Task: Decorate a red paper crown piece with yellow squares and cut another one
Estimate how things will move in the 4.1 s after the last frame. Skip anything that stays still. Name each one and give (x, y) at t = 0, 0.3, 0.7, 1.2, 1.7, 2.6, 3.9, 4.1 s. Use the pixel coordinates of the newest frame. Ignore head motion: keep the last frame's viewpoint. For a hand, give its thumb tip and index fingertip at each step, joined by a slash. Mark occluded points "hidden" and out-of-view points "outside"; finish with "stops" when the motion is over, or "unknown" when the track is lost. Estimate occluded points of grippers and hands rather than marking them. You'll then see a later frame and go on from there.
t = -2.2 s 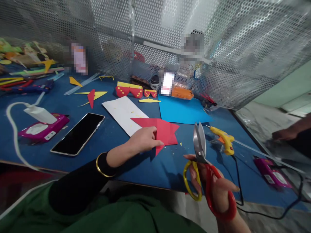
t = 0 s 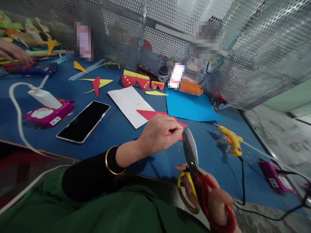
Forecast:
scissors with red and yellow handles: (195, 172) (199, 167) (205, 162) (194, 150) (194, 148) (198, 151) (199, 151) (202, 150)
left hand: (181, 128)/(178, 139) (180, 128)/(184, 137) (175, 133)/(175, 142) (187, 133)/(181, 136) (179, 126)/(179, 137) (180, 129)/(177, 140) (173, 130)/(176, 140) (173, 127)/(178, 135)

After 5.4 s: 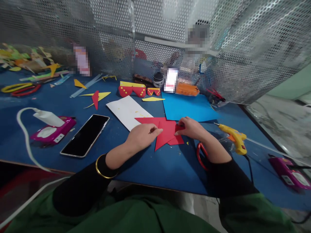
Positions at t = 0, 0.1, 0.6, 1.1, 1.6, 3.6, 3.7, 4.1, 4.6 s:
folded red paper triangle: (166, 132) (166, 131) (186, 106) (175, 109) (155, 94) (143, 87) (140, 87) (140, 86) (121, 75)
pointed red paper offcut: (150, 122) (150, 122) (150, 122) (150, 122) (162, 127) (160, 124) (160, 124) (158, 126) (185, 111)
left hand: (162, 129)/(158, 136) (162, 135)/(158, 137) (154, 113)/(152, 122) (162, 113)/(160, 119) (147, 102)/(147, 103) (140, 100)/(141, 103) (139, 99)/(140, 101) (138, 99)/(140, 101) (121, 93)/(122, 94)
right hand: (176, 132)/(178, 126) (175, 133)/(178, 127) (197, 113)/(196, 115) (190, 116)/(186, 117) (169, 144)/(168, 140) unknown

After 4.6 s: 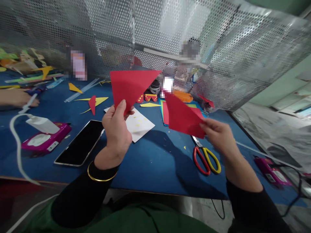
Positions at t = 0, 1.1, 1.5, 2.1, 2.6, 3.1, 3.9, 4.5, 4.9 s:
folded red paper triangle: (130, 85) (174, 118) (179, 120) (184, 118) (177, 123) (170, 119) (170, 120) (172, 118) (181, 121)
pointed red paper offcut: (184, 117) (196, 117) (192, 122) stops
left hand: (126, 100)/(127, 102) (168, 130)/(168, 134) (164, 122)/(165, 134) (173, 132)/(161, 142) (167, 127)/(164, 127) (162, 124)/(160, 127) (161, 125)/(160, 128) (162, 125)/(162, 128) (169, 131)/(165, 125)
right hand: (200, 124)/(194, 122) (182, 120)/(182, 123) (196, 117)/(197, 120) (201, 116)/(201, 119) (195, 118)/(197, 122) (177, 129)/(177, 126) (173, 132)/(172, 130) (166, 138)/(165, 139) (178, 130)/(176, 136)

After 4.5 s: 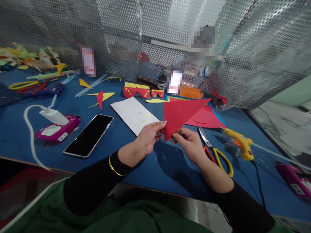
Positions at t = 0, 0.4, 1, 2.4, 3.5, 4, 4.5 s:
folded red paper triangle: (179, 114) (189, 117) (172, 120) (171, 122) (173, 121) (177, 122) (173, 148)
left hand: (167, 121)/(167, 124) (175, 128)/(171, 121) (173, 126)/(172, 124) (175, 128)/(169, 128) (174, 126)/(170, 126) (146, 107)/(146, 112) (141, 123)/(142, 131)
right hand: (171, 134)/(170, 136) (185, 127)/(182, 133) (185, 124)/(187, 132) (208, 113)/(207, 117) (179, 126)/(182, 128) (183, 126)/(189, 131) (186, 152)/(188, 149)

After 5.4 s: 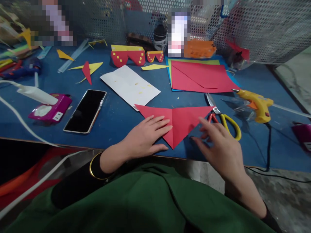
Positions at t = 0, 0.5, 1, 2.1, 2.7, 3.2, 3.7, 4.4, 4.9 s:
left hand: (167, 148)/(171, 129) (163, 135)/(166, 133) (164, 132)/(162, 134) (162, 128)/(158, 130) (161, 128)/(158, 130) (161, 127)/(158, 131) (162, 128)/(161, 129) (168, 146)/(176, 134) (166, 147)/(174, 133)
right hand: (193, 134)/(197, 118) (182, 136)/(174, 133) (182, 134)/(181, 126) (179, 130)/(185, 127) (178, 131)/(186, 126) (178, 131)/(186, 127) (182, 130)/(186, 127) (190, 138)/(192, 129) (170, 153)/(174, 136)

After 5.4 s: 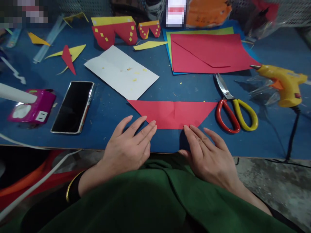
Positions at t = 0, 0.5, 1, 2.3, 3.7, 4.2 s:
folded red paper triangle: (174, 114) (173, 112) (174, 113) (182, 39) (192, 58) (191, 50)
left hand: (148, 141)/(159, 129) (170, 147)/(174, 126) (163, 148)/(164, 127) (190, 43)/(181, 54) (195, 70)/(185, 78) (188, 67)/(182, 74)
right hand: (178, 149)/(184, 129) (182, 145)/(189, 129) (178, 147)/(183, 128) (212, 78)/(219, 60) (224, 78)/(216, 82) (228, 114)/(231, 106)

